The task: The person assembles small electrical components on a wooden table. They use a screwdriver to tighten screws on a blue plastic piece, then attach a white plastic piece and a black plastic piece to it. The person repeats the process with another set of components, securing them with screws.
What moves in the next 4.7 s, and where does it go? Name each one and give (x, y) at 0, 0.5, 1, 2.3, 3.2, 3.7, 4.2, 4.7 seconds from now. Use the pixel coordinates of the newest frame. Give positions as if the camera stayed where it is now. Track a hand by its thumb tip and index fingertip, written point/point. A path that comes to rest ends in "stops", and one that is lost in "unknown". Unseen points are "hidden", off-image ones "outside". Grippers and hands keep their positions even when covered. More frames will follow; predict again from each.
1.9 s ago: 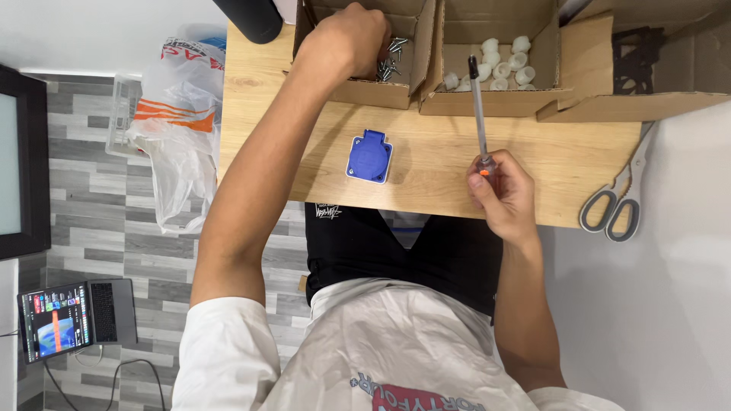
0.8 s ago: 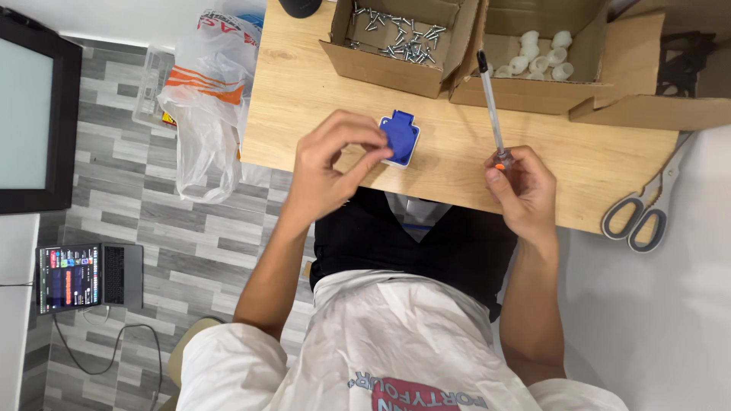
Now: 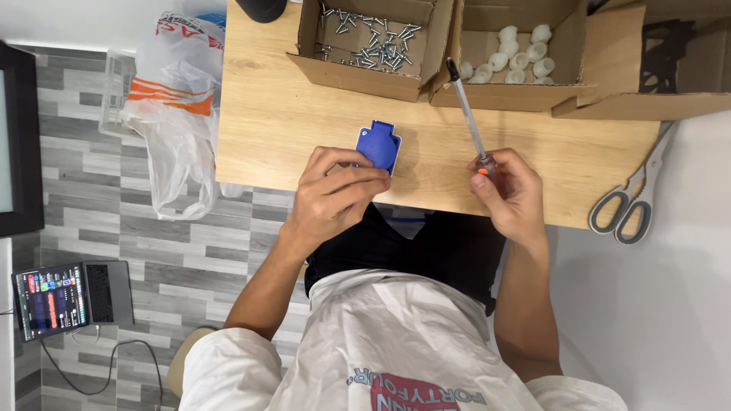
orange-handled screwdriver: (476, 139) (474, 140) (475, 160) (519, 206) (376, 193) (396, 184) (396, 167) (394, 163)
left hand: (383, 174)/(387, 190) (379, 178)/(389, 190) (394, 185)/(379, 161) (395, 179)/(384, 162) (382, 169)/(383, 162) (394, 176)/(384, 158) stops
right hand: (476, 173)/(476, 164) (474, 174)/(473, 164) (488, 198)/(504, 164) (556, 242)/(653, 219) (345, 230)/(339, 221) (412, 207)/(400, 179) (415, 193)/(415, 145) (417, 175)/(416, 144)

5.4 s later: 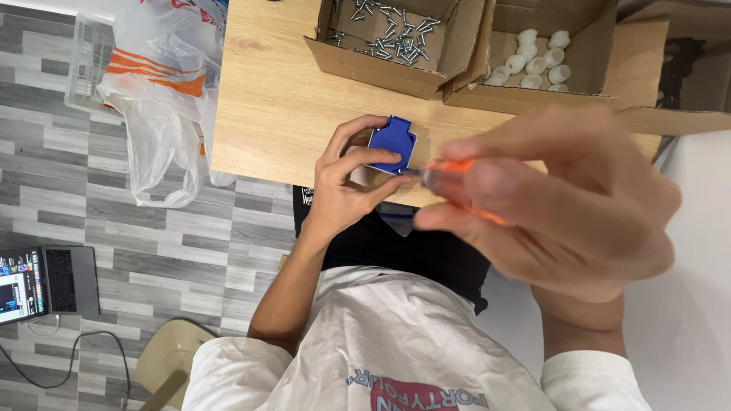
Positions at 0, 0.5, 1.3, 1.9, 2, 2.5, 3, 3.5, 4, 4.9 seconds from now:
orange-handled screwdriver: (451, 183) (449, 185) (446, 169) (459, 172) (459, 174) (457, 155) (450, 160) (460, 161) (454, 160) (460, 165)
right hand: (423, 197)/(471, 192) (448, 206)/(480, 166) (453, 182)/(485, 129) (483, 196)/(529, 120) (492, 184)/(487, 103) (479, 156)/(520, 103) (465, 148)/(516, 88) (489, 167)/(526, 107) (492, 157)/(521, 111) (426, 166)/(487, 146)

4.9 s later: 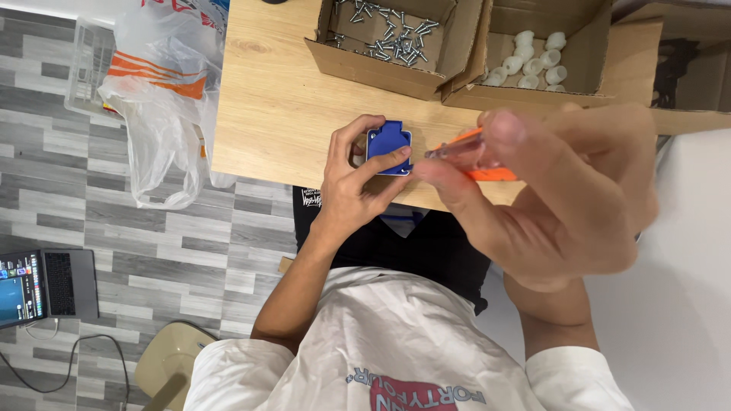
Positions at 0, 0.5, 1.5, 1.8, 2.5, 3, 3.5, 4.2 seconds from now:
orange-handled screwdriver: (457, 156) (565, 102) (514, 125) stops
small silver screw: (405, 170) (390, 174) (364, 162) stops
small silver screw: hidden hidden hidden hidden hidden (435, 50) (405, 164) hidden
left hand: (413, 172)/(407, 152) (400, 172)/(403, 157) (406, 47)/(418, 24) (385, 48)/(400, 28) (378, 35)/(398, 40) (424, 51)/(432, 52) (399, 161)/(402, 171) (400, 162)/(404, 181)
right hand: (424, 158)/(484, 137) (696, 136)/(683, 121) (490, 169)/(493, 175) (488, 169)/(491, 173) (498, 166)/(490, 170) (500, 169)/(491, 171) stops

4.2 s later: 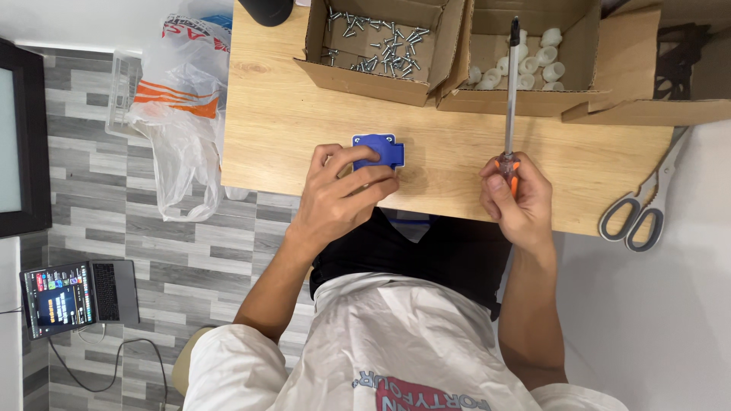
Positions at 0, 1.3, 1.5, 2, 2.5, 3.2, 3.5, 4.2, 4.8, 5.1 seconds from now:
orange-handled screwdriver: (509, 128) (548, 189) (540, 185) (529, 180) (525, 184) (489, 207) (461, 219) (396, 161) (391, 172) (370, 188)
small silver screw: hidden (389, 171) (389, 171) (389, 171) (389, 171) (386, 172) (387, 172) (389, 178) (387, 181) (383, 187)
left hand: (389, 173)/(394, 191) (392, 173)/(383, 151) (392, 174)/(382, 150) (392, 176)/(384, 153) (392, 174)/(384, 153) (393, 175)/(385, 152) (396, 176)/(386, 151) (396, 179)/(386, 155) stops
right hand: (495, 176)/(485, 174) (604, 211)/(707, 198) (584, 200)/(655, 169) (570, 193)/(690, 163) (566, 197)/(690, 162) (540, 238)/(611, 220) (487, 219)/(507, 231) (367, 155)/(401, 96) (359, 145)/(399, 126) (361, 166)/(354, 122)

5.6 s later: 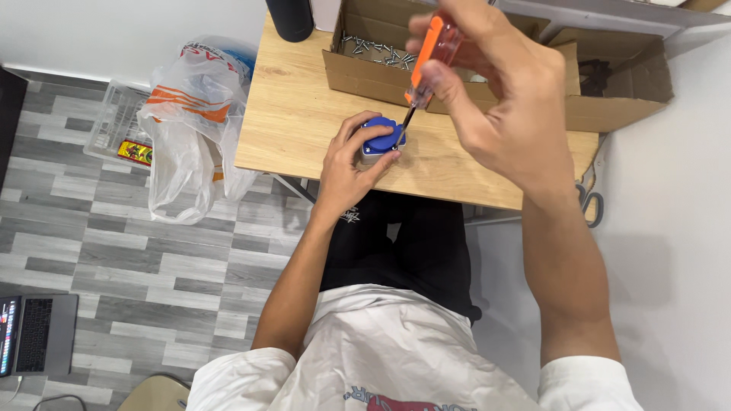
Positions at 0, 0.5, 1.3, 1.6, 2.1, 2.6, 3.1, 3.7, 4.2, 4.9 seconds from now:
orange-handled screwdriver: (426, 78) (446, 67) (426, 77) (413, 76) (426, 80) (435, 71) (443, 78) (433, 80) (436, 86) (426, 78)
right hand: (428, 56)/(436, 1) (447, 57)/outside (412, 63)/(440, 26) (416, 58)/(445, 37) (424, 49)/(441, 22) (426, 51)/(451, 26) (423, 51)/outside (405, 50)/(432, 6) (416, 61)/(436, 13) (409, 39)/(424, 8)

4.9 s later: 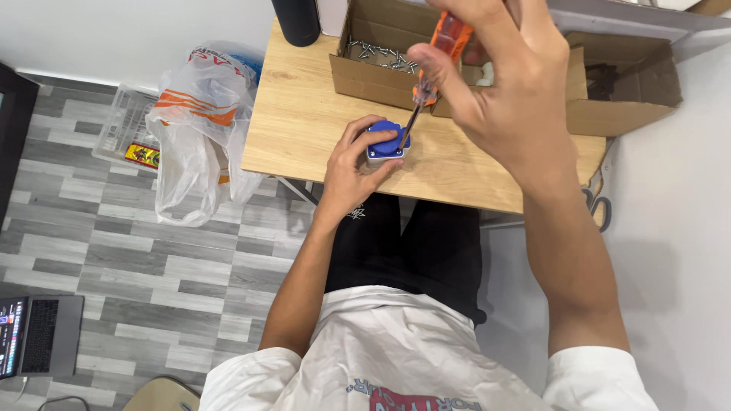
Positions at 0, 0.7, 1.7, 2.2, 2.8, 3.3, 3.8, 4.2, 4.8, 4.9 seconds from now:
blue-lidded white socket box: (386, 142) (387, 142) (383, 149) (387, 146) (386, 147) (387, 147) (388, 148) (392, 156) (396, 160) (400, 160)
orange-handled screwdriver: (432, 79) (530, 97) (447, 138) (440, 134) stops
small silver screw: (371, 153) (371, 153) hidden hidden hidden hidden hidden hidden (377, 171) (380, 171)
small silver screw: (399, 152) (400, 153) (386, 157) hidden hidden hidden hidden (394, 166) (403, 171) (408, 172)
white plastic cable gland: hidden hidden hidden hidden hidden hidden (499, 80) (444, 153) (424, 165) (427, 166)
left hand: (401, 161)/(395, 136) (402, 162)/(394, 137) (387, 169)/(369, 145) (396, 167)/(365, 135) (398, 166)/(368, 137) (399, 168)/(369, 138) (398, 170)/(372, 135) (402, 178)/(390, 133) (406, 183)/(402, 135) (410, 183)/(407, 133)
right hand: (415, 40)/(430, 9) (530, 59)/(578, 25) (465, 159)/(487, 150) (476, 79)/(483, 67) (493, 79)/(495, 75) (498, 78)/(483, 81) (491, 86)/(490, 69) (444, 161)/(444, 144) (420, 169)/(423, 157) (423, 170)/(426, 159)

